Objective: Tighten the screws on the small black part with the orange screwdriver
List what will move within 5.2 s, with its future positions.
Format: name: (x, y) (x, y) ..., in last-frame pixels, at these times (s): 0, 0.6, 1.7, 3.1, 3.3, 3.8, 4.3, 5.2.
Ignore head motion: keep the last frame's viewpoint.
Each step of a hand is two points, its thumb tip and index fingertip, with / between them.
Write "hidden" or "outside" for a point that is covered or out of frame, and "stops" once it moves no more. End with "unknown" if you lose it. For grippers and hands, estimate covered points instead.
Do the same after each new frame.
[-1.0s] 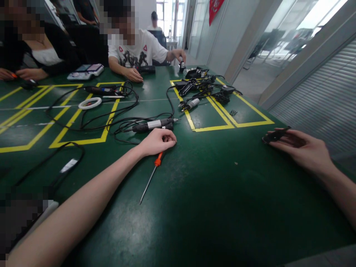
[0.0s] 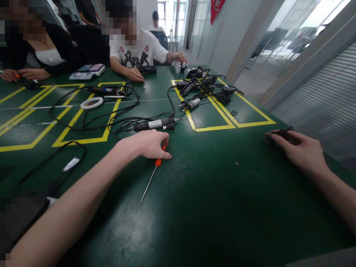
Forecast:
orange and black screwdriver: (159, 162) (165, 161) (169, 141) (187, 136) (184, 140) (184, 142) (186, 147) (191, 152)
small black part: (276, 135) (269, 170) (171, 167) (168, 165) (168, 165) (168, 162) (169, 163) (173, 163)
left hand: (171, 158)/(164, 149) (181, 157)/(182, 146) (182, 130)/(182, 110) (172, 175)/(168, 164) (171, 175)/(167, 168) (169, 171)/(170, 162) (175, 175)/(170, 161) (173, 175)/(171, 162)
right hand: (271, 136)/(268, 133) (260, 175)/(258, 165) (164, 183)/(167, 164) (172, 146)/(178, 137) (173, 148)/(176, 140) (175, 149)/(173, 121) (180, 140)/(179, 114) (192, 135)/(182, 117)

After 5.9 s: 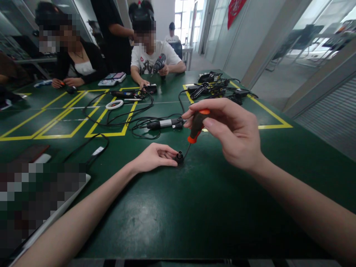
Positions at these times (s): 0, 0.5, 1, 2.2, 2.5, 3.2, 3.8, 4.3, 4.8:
left hand: (179, 167)/(179, 158) (181, 168)/(180, 157) (182, 166)/(184, 158) (188, 166)/(186, 154) (190, 170)/(188, 154) (183, 167)/(185, 155) (184, 167)/(182, 157) (185, 167)/(180, 158) (184, 166)/(187, 160)
right hand: (201, 120)/(186, 109) (199, 122)/(185, 112) (197, 128)/(190, 114) (198, 122)/(196, 109) (194, 128)/(194, 112) (206, 116)/(192, 108) (198, 122)/(192, 114) (196, 125)/(193, 115) (201, 121)/(188, 108)

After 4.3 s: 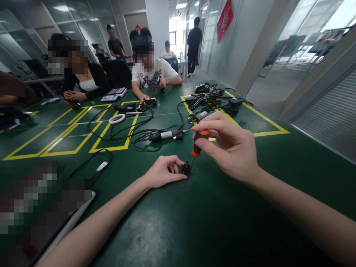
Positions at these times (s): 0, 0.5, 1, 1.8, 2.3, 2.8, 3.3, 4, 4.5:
orange and black screwdriver: (196, 152) (195, 152) (197, 150) (197, 152) (197, 153) (198, 154) (198, 153) (199, 155) (203, 151)
left hand: (188, 179)/(183, 169) (188, 178)/(190, 171) (189, 179)/(187, 167) (186, 177)/(186, 165) (185, 176)/(188, 164) (190, 178)/(189, 168) (189, 177)/(187, 166) (188, 176)/(188, 165) (188, 175)/(188, 162)
right hand: (195, 141)/(191, 133) (199, 137)/(187, 127) (200, 132)/(188, 127) (199, 134)/(186, 131) (197, 139)/(188, 133) (195, 140)/(189, 135) (197, 137)/(187, 130) (207, 132)/(195, 138) (212, 123)/(205, 137)

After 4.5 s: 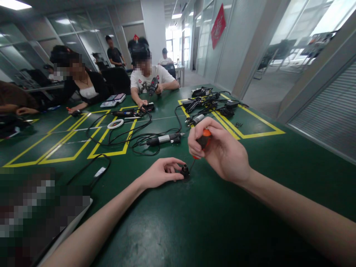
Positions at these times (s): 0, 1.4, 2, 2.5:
right hand: (205, 126)/(198, 139) (201, 123)/(187, 146) (198, 132)/(192, 144) (200, 125)/(190, 146)

